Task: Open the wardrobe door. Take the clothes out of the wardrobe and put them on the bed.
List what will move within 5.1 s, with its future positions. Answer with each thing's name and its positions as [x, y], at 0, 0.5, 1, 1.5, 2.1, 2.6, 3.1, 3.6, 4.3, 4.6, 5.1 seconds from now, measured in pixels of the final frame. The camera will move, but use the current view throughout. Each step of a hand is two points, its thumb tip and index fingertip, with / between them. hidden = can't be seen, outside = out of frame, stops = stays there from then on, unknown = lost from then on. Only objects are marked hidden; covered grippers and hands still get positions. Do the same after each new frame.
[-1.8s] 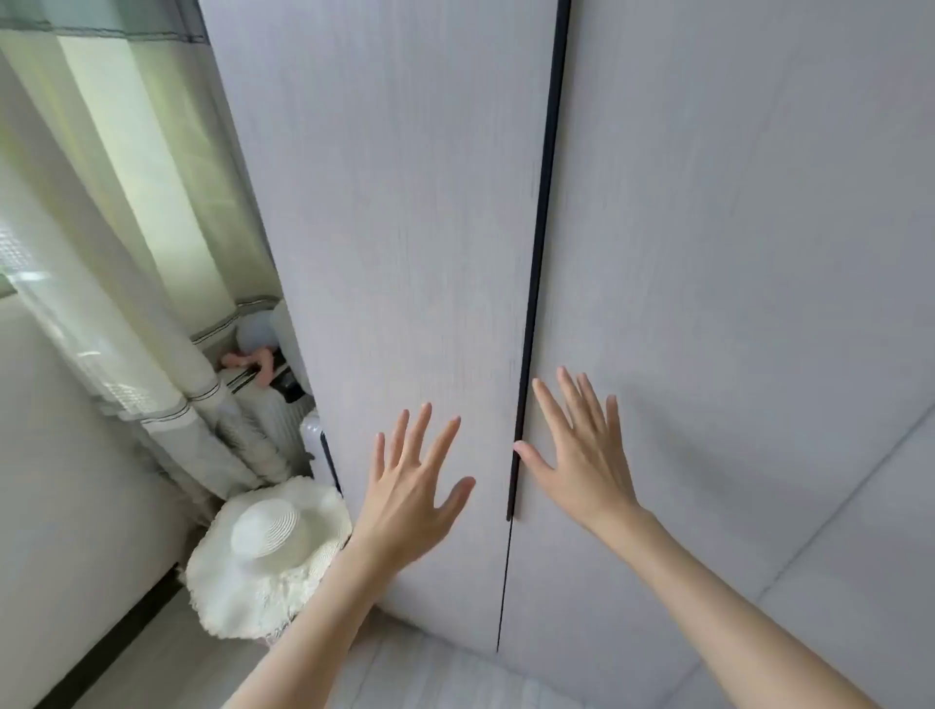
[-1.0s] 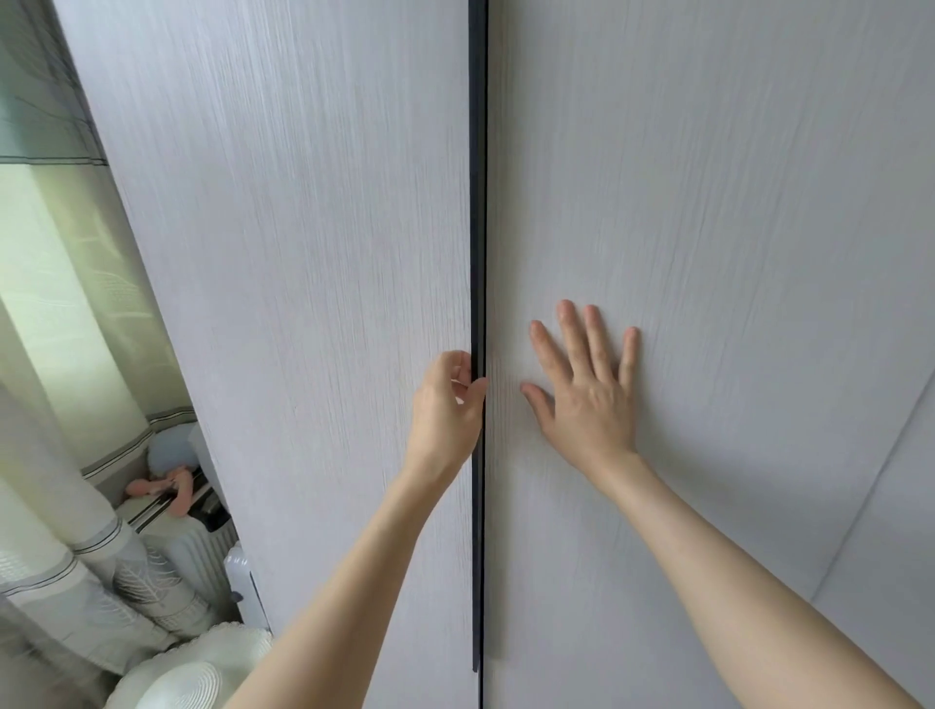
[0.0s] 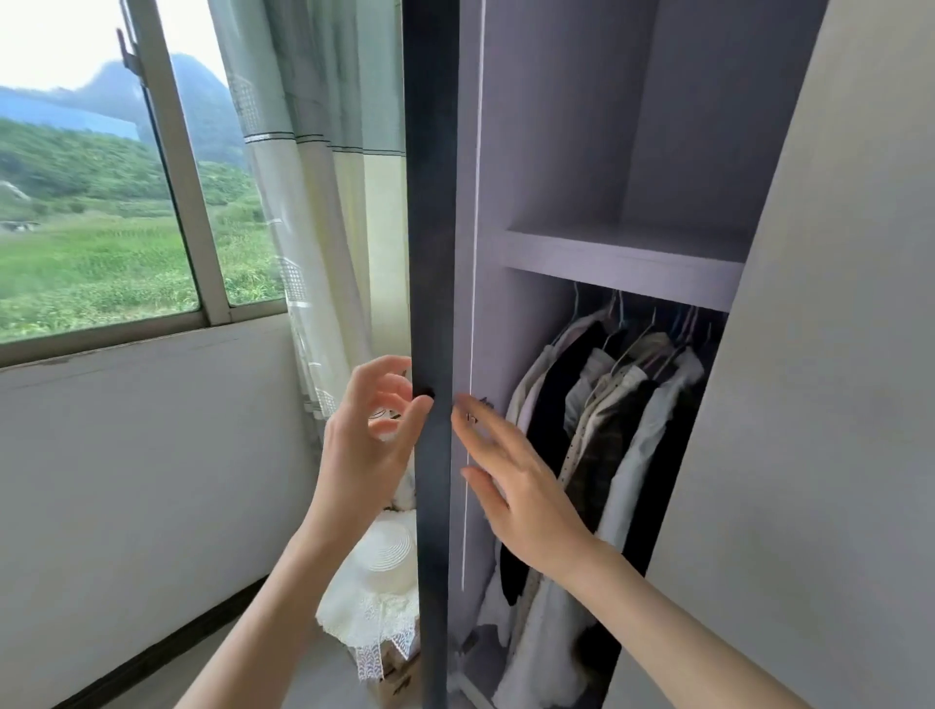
wardrobe door with long black handle: [435, 322] [399, 291] [369, 300] stops
plain wardrobe door without handle: [818, 409] [818, 409] [818, 409] [818, 409] outside outside outside hidden outside outside hidden
left hand: [428, 399]/[418, 367] [259, 364]/[227, 310] [255, 340]/[229, 277] [631, 342]/[622, 272] [746, 325]/[748, 245] [776, 431]/[854, 310] unknown
right hand: [461, 457]/[456, 394] [345, 412]/[274, 357] [319, 380]/[301, 325] [715, 343]/[741, 289] [791, 392]/[842, 315] [774, 519]/outside unknown

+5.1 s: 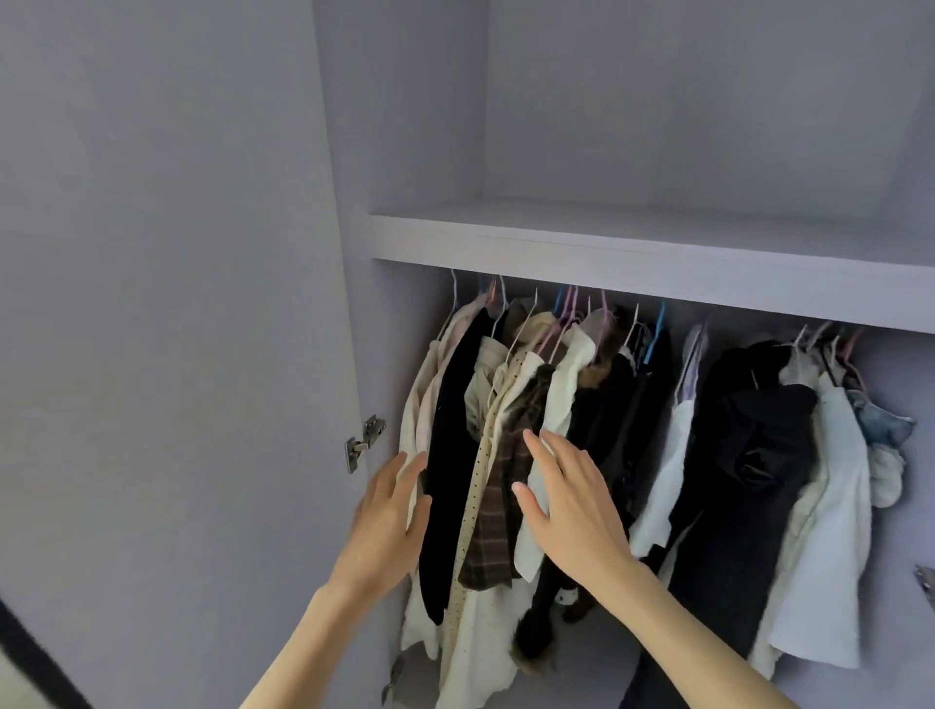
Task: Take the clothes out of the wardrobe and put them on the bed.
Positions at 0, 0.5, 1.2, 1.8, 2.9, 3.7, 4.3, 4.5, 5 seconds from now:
white ACHOCK T-shirt on mint hanger: [415, 439] [407, 449] [409, 448] [404, 462] [509, 702] hidden hidden hidden hidden
left hand: [424, 493]/[423, 446] [419, 373]/[418, 352] [423, 331]/[422, 342] [400, 349]/[408, 361] [282, 635]/[289, 620] unknown
right hand: [514, 481]/[524, 438] [484, 275]/[486, 225] [493, 265]/[489, 219] [458, 318]/[458, 303] [481, 500]/[461, 517] unknown

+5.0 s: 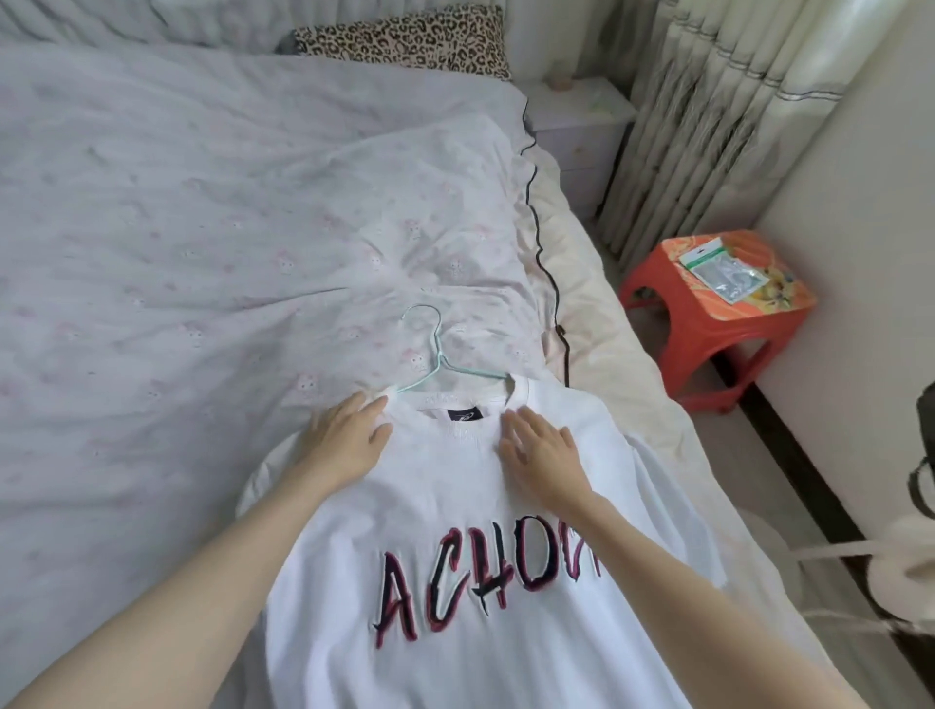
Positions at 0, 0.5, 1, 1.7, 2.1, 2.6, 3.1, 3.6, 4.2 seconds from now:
white ACHOCK T-shirt on mint hanger: [482, 577] [720, 621] stops
left hand: [382, 419]/[381, 389] [406, 639]/[401, 526] unknown
right hand: [505, 433]/[508, 408] [598, 579]/[606, 488] unknown

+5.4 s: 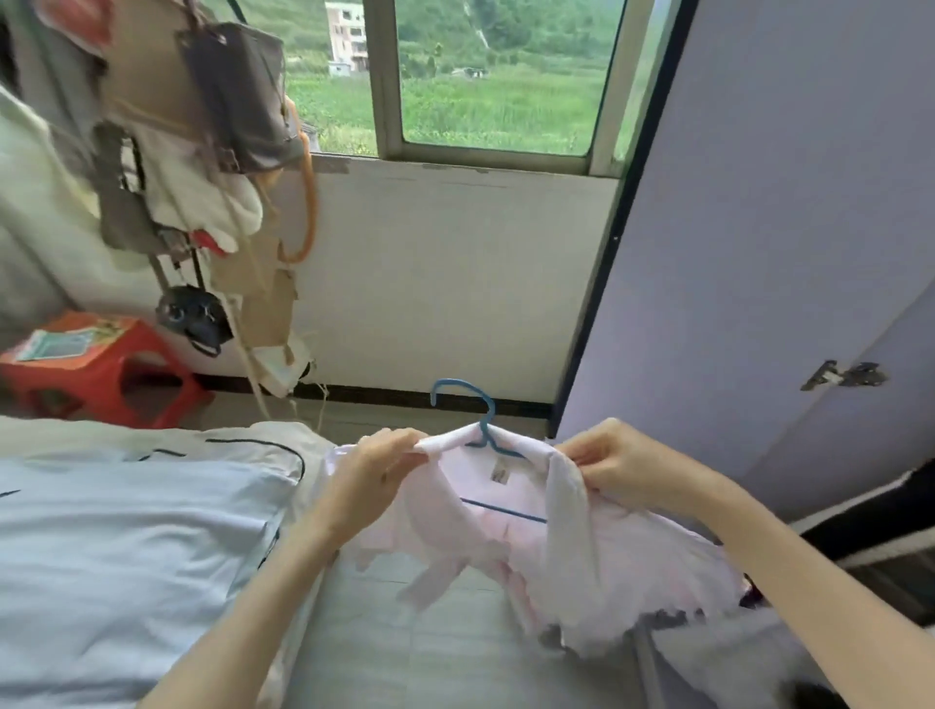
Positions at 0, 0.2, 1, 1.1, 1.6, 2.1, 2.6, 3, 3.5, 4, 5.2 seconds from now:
pink blouse on blue hanger: [511, 541] [385, 536] outside outside outside outside outside stops
left hand: [430, 450]/[432, 440] [256, 461]/[266, 465] outside outside outside outside outside [81, 526]/[110, 472] [557, 533]/[563, 493] [831, 448]/[842, 418] outside
right hand: [553, 479]/[565, 502] [423, 421]/[402, 414] outside outside outside outside outside [230, 482]/[260, 441] [708, 568]/[748, 511] outside outside

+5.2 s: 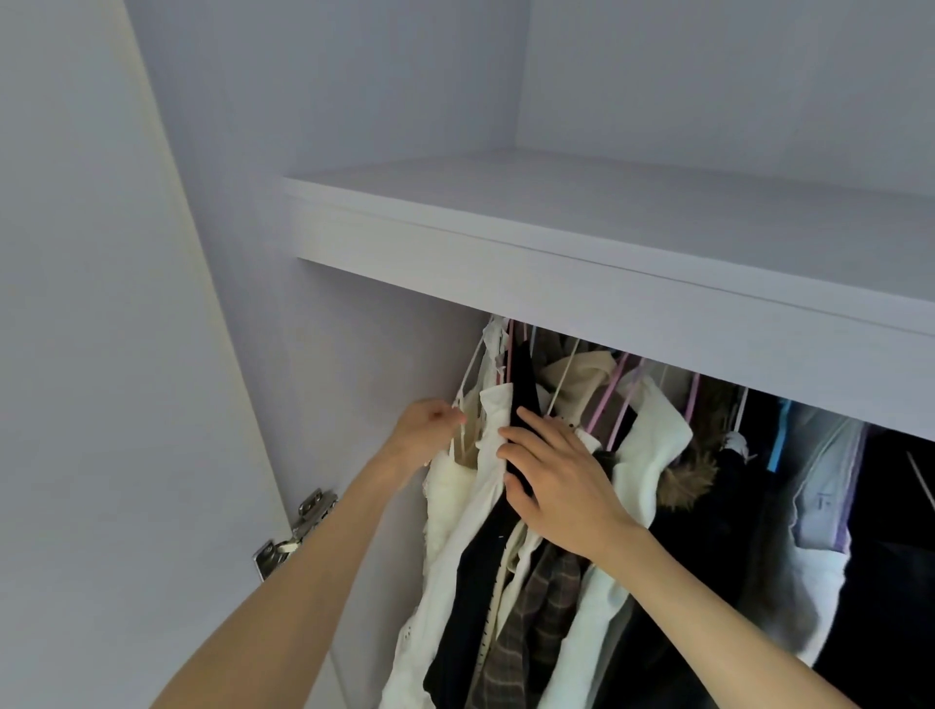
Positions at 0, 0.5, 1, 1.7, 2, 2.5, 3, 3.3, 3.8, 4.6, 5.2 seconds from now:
cream strap dress on white hanger: [450, 504] [438, 496] [411, 595] outside outside outside hidden hidden hidden hidden hidden
left hand: [460, 411]/[457, 428] [402, 364]/[419, 393] [351, 539]/[372, 580] outside/[269, 657] unknown
right hand: [510, 469]/[504, 459] [502, 465]/[497, 453] [374, 438]/[357, 436] outside outside unknown

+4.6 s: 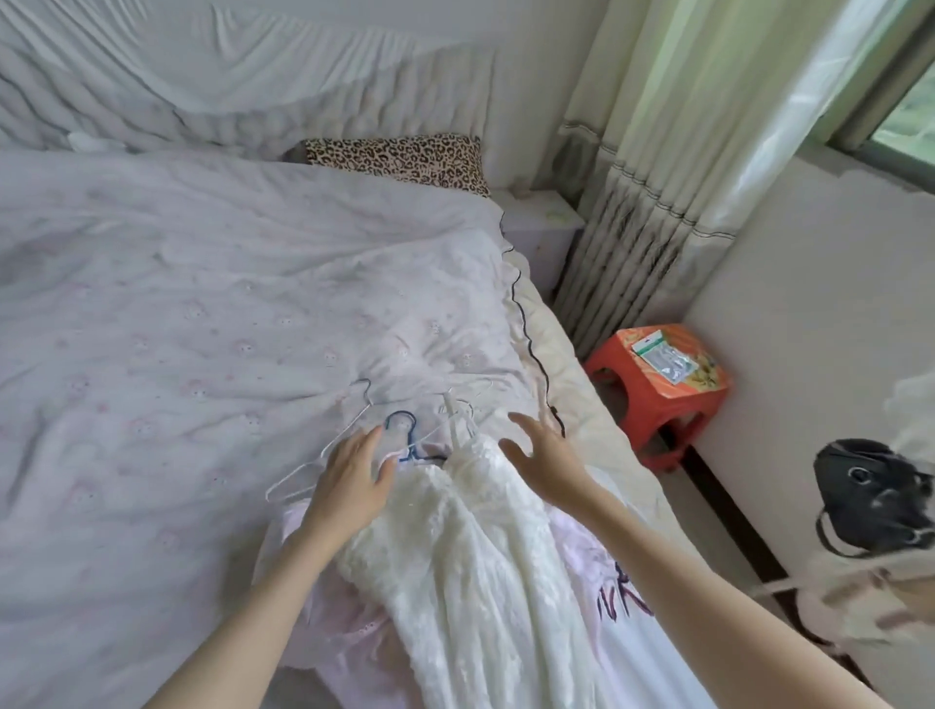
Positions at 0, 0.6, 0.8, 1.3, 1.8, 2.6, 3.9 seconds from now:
left hand: [387, 456]/[373, 423] outside unknown
right hand: [503, 439]/[511, 410] outside unknown

